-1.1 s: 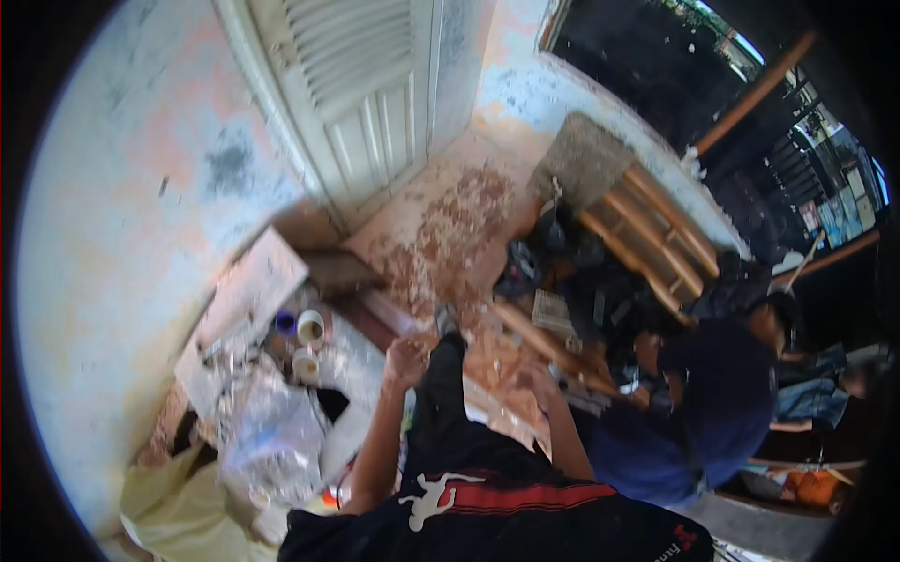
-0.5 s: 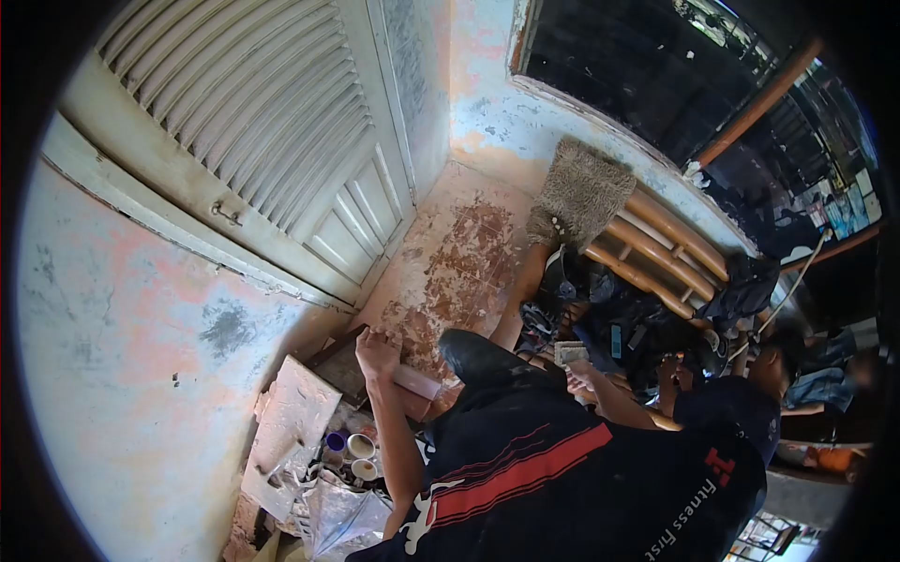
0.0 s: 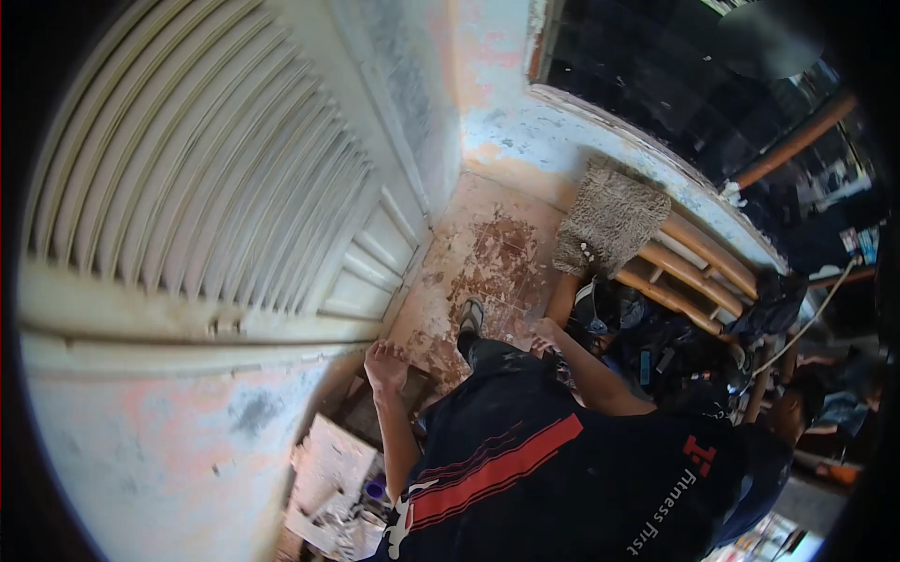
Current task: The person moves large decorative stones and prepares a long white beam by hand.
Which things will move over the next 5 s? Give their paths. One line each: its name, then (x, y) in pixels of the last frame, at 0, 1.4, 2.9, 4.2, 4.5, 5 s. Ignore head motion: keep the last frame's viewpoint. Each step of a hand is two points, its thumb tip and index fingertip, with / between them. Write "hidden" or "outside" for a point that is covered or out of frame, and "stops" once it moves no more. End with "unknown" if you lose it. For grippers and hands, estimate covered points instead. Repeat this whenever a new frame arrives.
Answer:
small thin dark stick: hidden (550, 161) (530, 207) (519, 211) (518, 210) (559, 189)
left hand: (376, 342)/(382, 345) (552, 158)/(548, 159) (530, 202)/(528, 204) (513, 203)/(509, 205) (515, 203)/(511, 205) (561, 188)/(559, 190)
right hand: (530, 327)/(529, 333) (557, 308)/(548, 309) (604, 315)/(607, 327) (595, 301)/(602, 318) (600, 298)/(609, 314) (562, 302)/(559, 309)

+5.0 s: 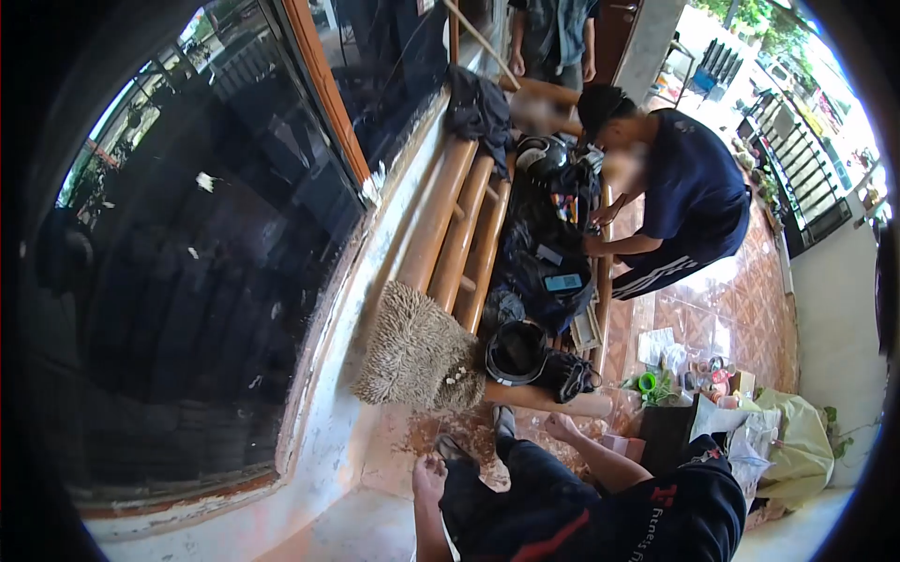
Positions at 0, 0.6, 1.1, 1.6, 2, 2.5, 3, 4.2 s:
small thin dark stick: (426, 458) (396, 452) (384, 472) (376, 486) (379, 476) (383, 479) (375, 487) hidden
left hand: (424, 455)/(428, 458) (394, 446)/(399, 451) (384, 468)/(389, 472) (374, 480)/(379, 484) (378, 472)/(382, 475) (381, 474)/(386, 478) (374, 482)/(379, 486) (387, 507)/(390, 507)
right hand: (543, 424)/(547, 422) (551, 460)/(552, 461) (544, 473)/(539, 476) (550, 486)/(548, 489) (543, 487)/(539, 491) (542, 490)/(537, 496) (540, 494)/(537, 498) (542, 421)/(543, 427)

